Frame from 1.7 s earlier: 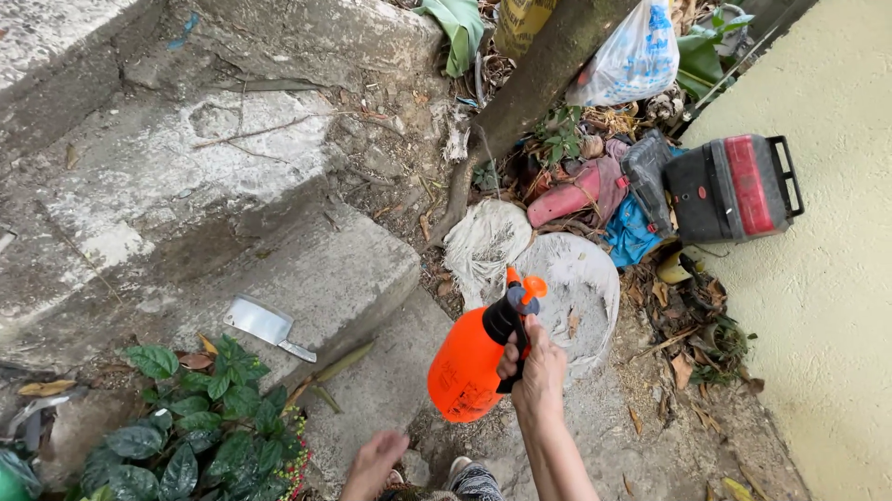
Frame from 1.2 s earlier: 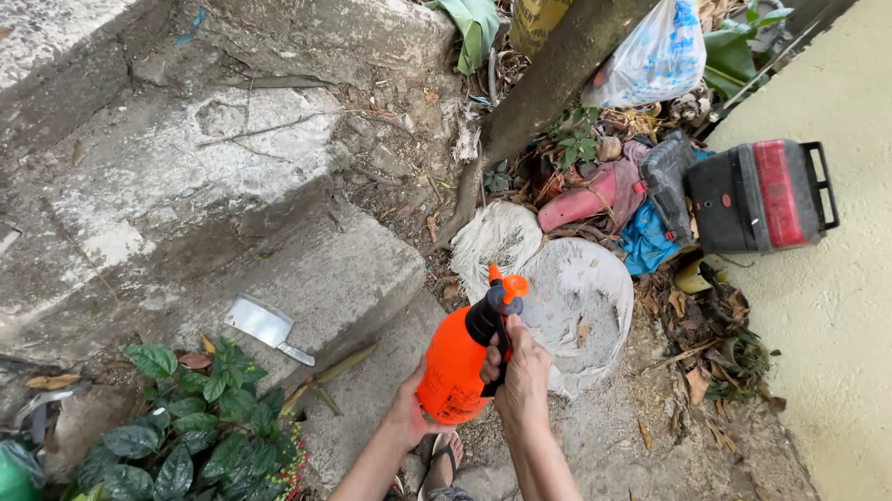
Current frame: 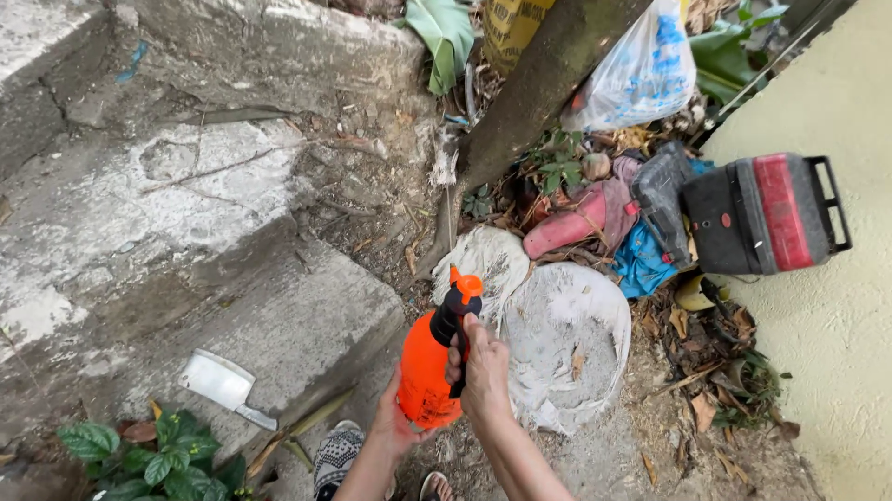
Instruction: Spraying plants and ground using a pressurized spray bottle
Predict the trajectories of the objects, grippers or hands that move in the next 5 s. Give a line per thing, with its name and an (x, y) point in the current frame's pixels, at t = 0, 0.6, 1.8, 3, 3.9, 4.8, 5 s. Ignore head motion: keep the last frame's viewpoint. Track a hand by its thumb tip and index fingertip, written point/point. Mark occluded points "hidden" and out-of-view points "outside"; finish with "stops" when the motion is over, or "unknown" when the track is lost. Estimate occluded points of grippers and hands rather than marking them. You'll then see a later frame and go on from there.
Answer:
orange pump spray bottle: (435, 360) (445, 386) (450, 394) (434, 345) (444, 352) stops
left hand: (397, 360)/(426, 375) (408, 388)/(434, 406) (413, 395)/(436, 420) (399, 350)/(419, 365) (407, 349)/(425, 371) (399, 359)/(421, 375) (401, 364)/(425, 367)
right hand: (472, 314)/(457, 339) (478, 335)/(468, 356) (482, 335)/(472, 357) (479, 298)/(465, 323) (487, 308)/(471, 331) (484, 305)/(471, 331) (487, 316)/(471, 341)

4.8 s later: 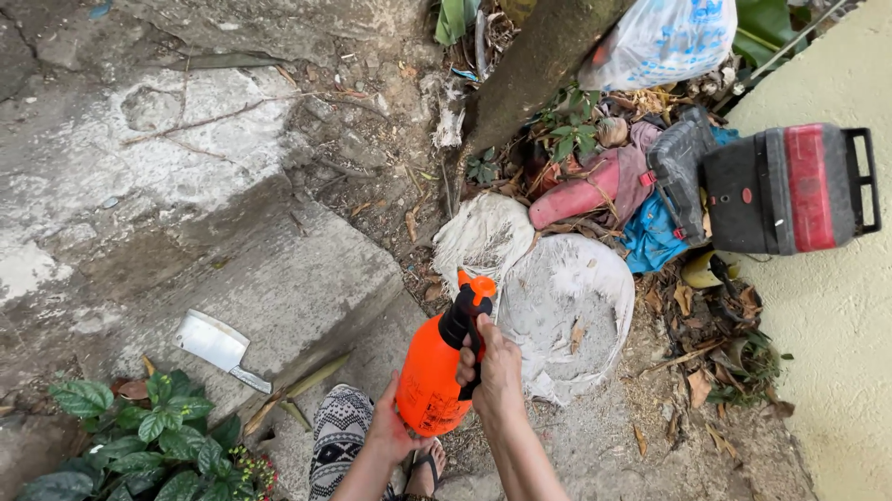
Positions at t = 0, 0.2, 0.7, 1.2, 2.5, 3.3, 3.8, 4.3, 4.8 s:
orange pump spray bottle: (440, 367) (441, 369) (438, 361) (439, 346) (414, 387) (430, 346) (413, 347) stops
left hand: (396, 370)/(420, 384) (398, 375)/(423, 375) (388, 366)/(407, 359) (380, 345)/(414, 346) (364, 383)/(400, 395) (378, 348)/(397, 342) (361, 348)/(384, 346) (373, 344)/(393, 343) (367, 345)/(393, 345)
right hand: (483, 315)/(470, 342) (486, 326)/(471, 353) (504, 323)/(481, 351) (514, 319)/(487, 343) (479, 325)/(463, 346) (508, 311)/(482, 336) (483, 306)/(460, 332) (498, 301)/(474, 327) (486, 295)/(465, 320)

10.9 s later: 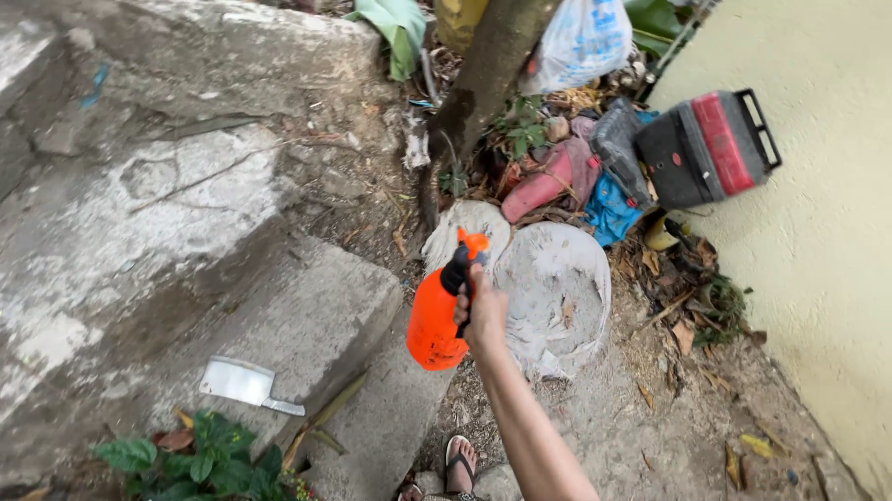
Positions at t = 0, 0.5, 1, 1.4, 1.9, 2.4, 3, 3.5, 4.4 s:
orange pump spray bottle: (442, 313) (435, 319) (418, 328) (413, 322) (409, 319) (399, 315) (376, 296) (376, 287) (374, 277)
right hand: (477, 267)/(463, 289) (467, 274)/(454, 298) (463, 278)/(449, 300) (459, 276)/(446, 298) (454, 272)/(440, 295) (431, 259)/(412, 284) (425, 241)/(406, 260) (436, 237)/(413, 253) (437, 231)/(414, 247)

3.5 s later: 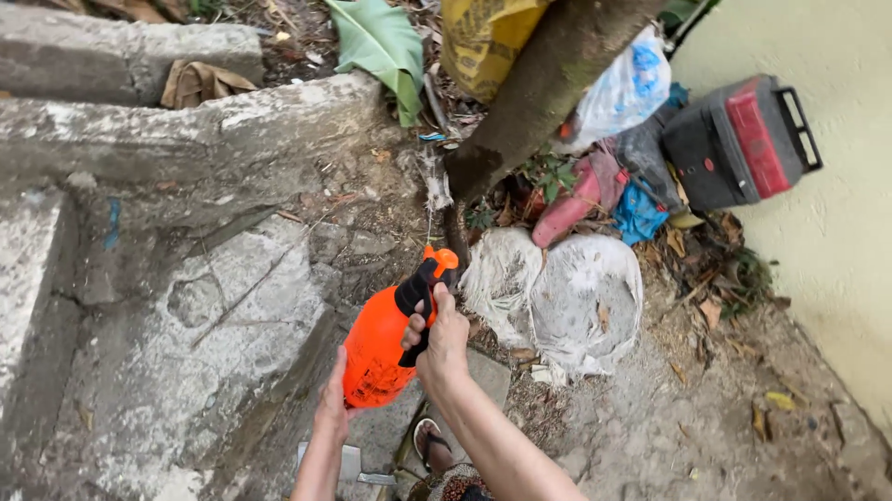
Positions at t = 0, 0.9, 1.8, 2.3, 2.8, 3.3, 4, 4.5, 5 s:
left hand: (339, 351)/(352, 359) (333, 342)/(340, 353) (335, 348)/(353, 362) (335, 343)/(348, 368) (332, 344)/(346, 369) (330, 342)/(346, 362) (334, 353)/(329, 367) (334, 351)/(354, 368) (342, 367)/(370, 376)
right hand: (441, 286)/(420, 307) (441, 280)/(420, 301) (438, 288)/(418, 309) (445, 282)/(421, 305) (439, 278)/(417, 299) (440, 278)/(415, 298) (452, 273)/(433, 292) (434, 273)/(414, 294) (421, 282)/(408, 310)

